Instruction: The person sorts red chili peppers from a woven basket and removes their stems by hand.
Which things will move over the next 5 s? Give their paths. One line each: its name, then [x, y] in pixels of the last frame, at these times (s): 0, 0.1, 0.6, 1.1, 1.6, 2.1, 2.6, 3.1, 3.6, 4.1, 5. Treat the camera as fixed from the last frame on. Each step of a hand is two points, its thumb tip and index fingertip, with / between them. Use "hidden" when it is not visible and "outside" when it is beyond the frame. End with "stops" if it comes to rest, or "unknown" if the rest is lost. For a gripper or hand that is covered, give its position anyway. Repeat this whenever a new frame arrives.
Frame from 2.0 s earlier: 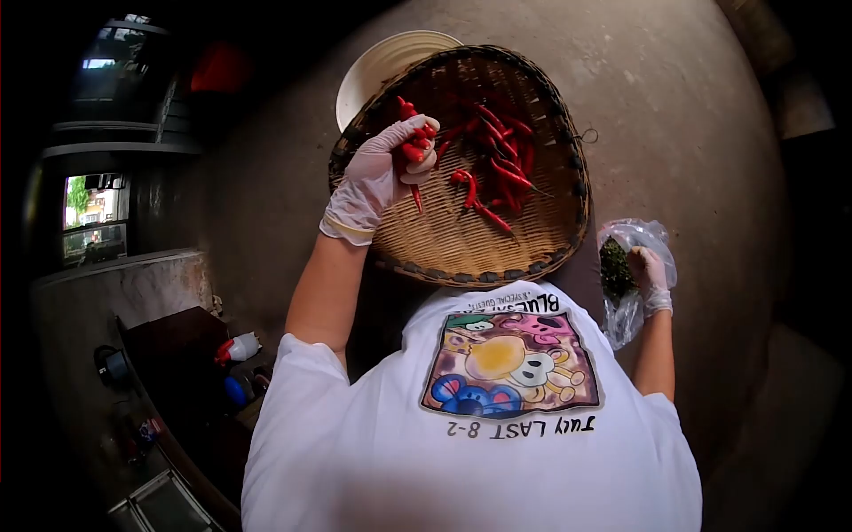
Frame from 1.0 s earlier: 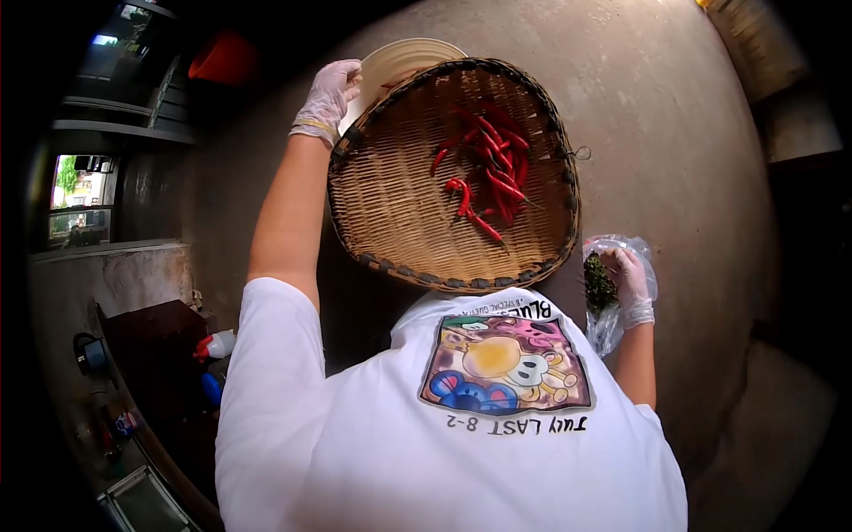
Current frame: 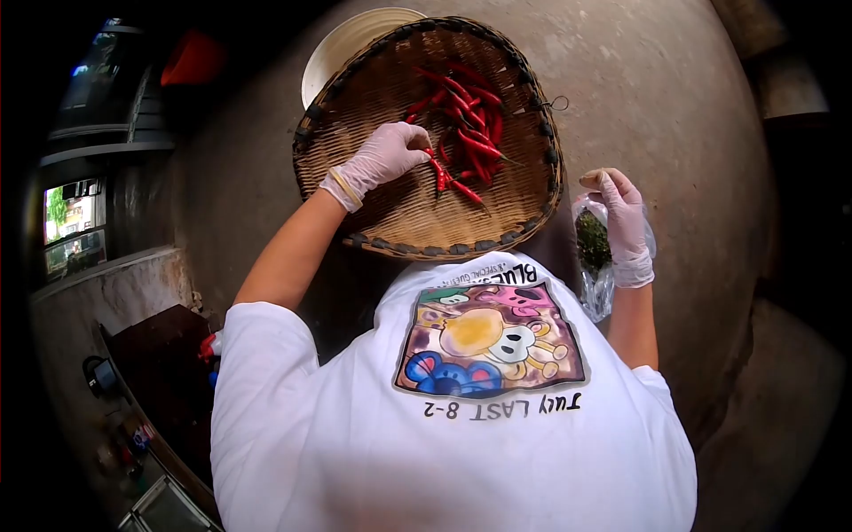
bunch of red chili peppers: hidden hidden hidden hidden hidden [444, 161] [465, 180] [453, 171] [465, 180] [471, 199] [424, 166]
curved red chili pepper: [434, 160] [438, 150] [467, 159] [435, 154] [438, 166] hidden hidden hidden hidden hidden hidden
straight red chili pepper: [467, 192] [467, 192] [467, 192] [467, 192] [467, 192] [467, 192] [467, 192] [467, 192] [474, 179] [490, 203] hidden
green chili stems: hidden hidden hidden [511, 164] [514, 169] [490, 177] hidden hidden hidden hidden hidden
left hand: [427, 157]/[426, 149] [433, 147]/[432, 148] [466, 162]/[466, 156] [435, 141]/[445, 140] [451, 175]/[425, 180] [451, 144]/[447, 156] [464, 162]/[469, 179] [453, 181]/[458, 179] [476, 194]/[476, 186] [477, 216]/[487, 209] [441, 163]/[441, 162]
right hand: [602, 177]/[590, 176] [583, 165]/[570, 163] [478, 169]/[483, 161] [521, 167]/[506, 161] [531, 159]/[512, 163] [499, 167]/[486, 173] [483, 195]/[476, 200] [557, 163]/[539, 175] [528, 166]/[519, 185] [513, 193]/[513, 210] [612, 226]/[612, 218]

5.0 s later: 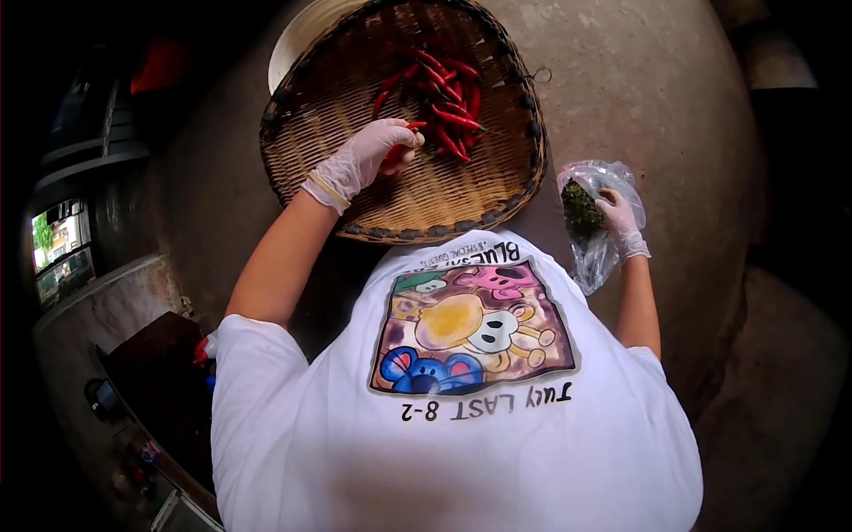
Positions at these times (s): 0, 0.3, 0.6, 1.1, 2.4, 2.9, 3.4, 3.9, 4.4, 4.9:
bunch of red chili peppers: [399, 146] [433, 125] [441, 132] [449, 167] [418, 167] [423, 160] [413, 162] [375, 159] [401, 176] [401, 167]
long red chili pepper: [457, 120] [457, 120] [457, 120] [457, 120] [440, 133] [438, 155] hidden hidden hidden hidden
red chili pepper: hidden hidden hidden hidden hidden hidden hidden hidden [425, 130] [425, 153]
left hand: [417, 142]/[418, 141] [456, 134]/[440, 140] [452, 147]/[440, 142] [465, 182]/[460, 176] [433, 141]/[449, 140] [428, 136]/[443, 141] [419, 140]/[432, 136] [375, 135]/[387, 129] [408, 151]/[425, 151] [410, 138]/[421, 138]
right hand: [600, 198]/[600, 189] [602, 173]/[595, 171] [597, 150]/[587, 147] [477, 163]/[476, 149] [469, 156]/[470, 152] [469, 203]/[466, 192] [609, 211]/[613, 206] [451, 158]/[439, 145] [448, 121]/[437, 114] [443, 168]/[436, 172]

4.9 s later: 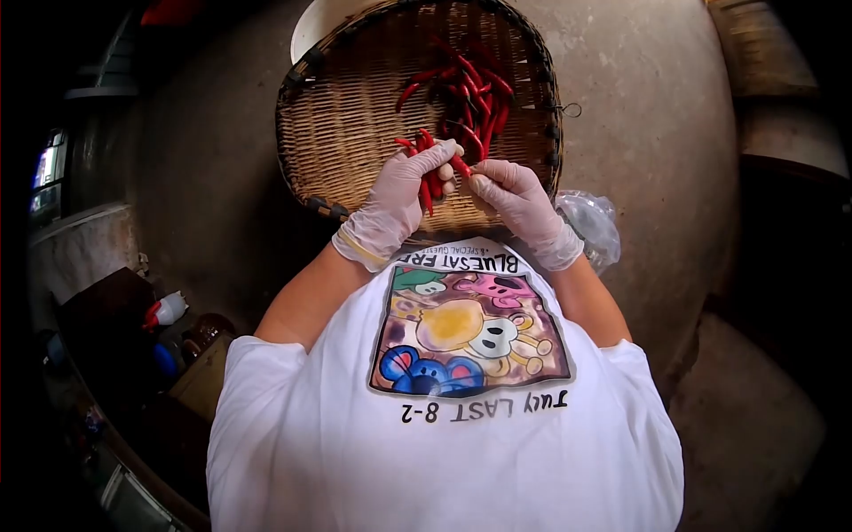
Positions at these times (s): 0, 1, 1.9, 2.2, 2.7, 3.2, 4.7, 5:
bunch of red chili peppers: [427, 170] [416, 156] [451, 167] [469, 179] [450, 183] [415, 167] [453, 196] [432, 173]
red chili pepper: hidden [474, 137] [463, 157] hidden hidden hidden hidden hidden
left hand: [445, 143]/[454, 146] [433, 133]/[441, 134] [478, 173]/[476, 164] [488, 199]/[493, 188] [472, 184]/[473, 180] [437, 150]/[434, 165] [476, 205]/[468, 201] [455, 164]/[457, 166]
right hand: [474, 182]/[464, 184] [470, 141]/[477, 129] [492, 154]/[484, 155] [529, 174]/[525, 178] [606, 240]/[609, 232] [479, 166]/[498, 163] [497, 162]/[514, 170] [591, 195]/[598, 191]

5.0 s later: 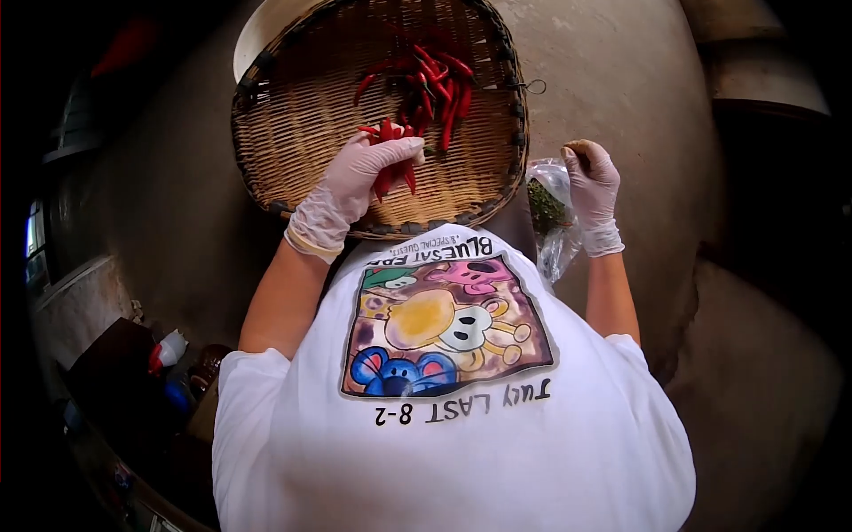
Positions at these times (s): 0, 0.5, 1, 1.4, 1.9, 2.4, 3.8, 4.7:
bunch of red chili peppers: [393, 153] [388, 145] [372, 152] [376, 153] [372, 149] [363, 146] [307, 138] [352, 139]
red chili pepper: hidden hidden hidden hidden [432, 121] [394, 142] hidden hidden
left hand: [415, 139]/[417, 142] [407, 132]/[411, 131] [391, 132]/[395, 138] [393, 131]/[401, 137] [388, 132]/[396, 136] [385, 126]/[386, 126] [309, 108]/[319, 117] [370, 123]/[378, 116]
right hand: [565, 153]/[571, 147] [558, 146]/[557, 135] [454, 142]/[446, 134] [436, 153]/[451, 144] [442, 144]/[449, 136] [405, 162]/[403, 163] [390, 142]/[395, 145] [392, 122]/[386, 131]

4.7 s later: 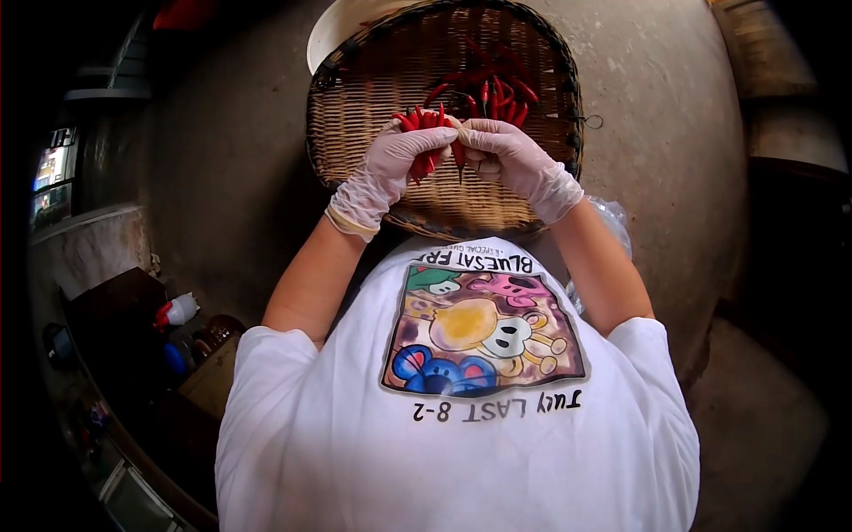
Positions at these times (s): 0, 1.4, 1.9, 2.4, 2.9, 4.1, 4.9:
bunch of red chili peppers: hidden hidden hidden hidden hidden [469, 145] [413, 125]
left hand: [444, 126]/[451, 122] outside [420, 63]/[430, 60] [462, 131]/[471, 134] [463, 132]/[473, 135] [477, 129]/[480, 142] [416, 111]/[427, 103]
right hand: [465, 129]/[458, 136] [609, 251]/[611, 252] [622, 224]/[616, 224] [532, 137]/[523, 128] [502, 144]/[525, 137] [474, 178]/[473, 171] [463, 170]/[470, 156]

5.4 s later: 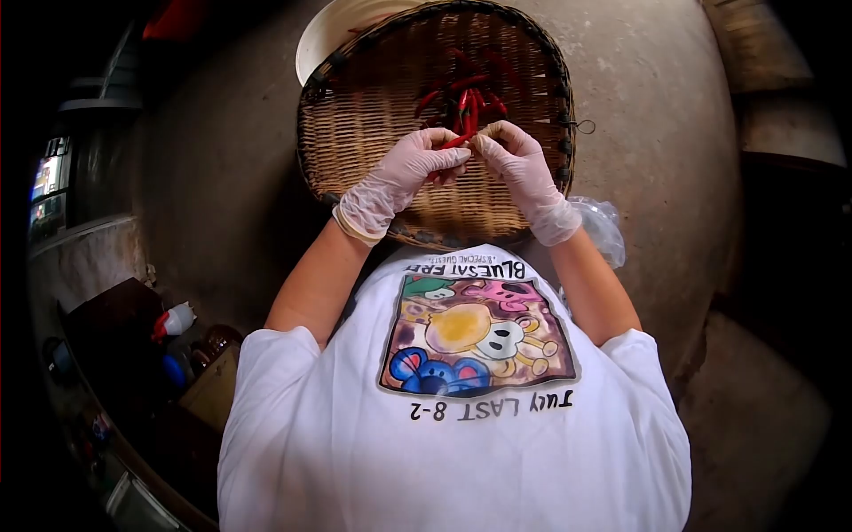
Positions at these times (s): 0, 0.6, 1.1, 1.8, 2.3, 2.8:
bunch of red chili peppers: [445, 154] [439, 144] [373, 118] [422, 139] [376, 128] [424, 147]
left hand: [465, 151]/[467, 150] [442, 133]/[449, 136] [393, 112]/[394, 104] [432, 123]/[440, 129] [375, 111]/[375, 101] [445, 127]/[452, 128]
right hand: [480, 142]/[477, 144] [509, 106]/[514, 103] [433, 140]/[446, 130] [529, 118]/[510, 122] [429, 149]/[424, 140] [459, 117]/[453, 120]

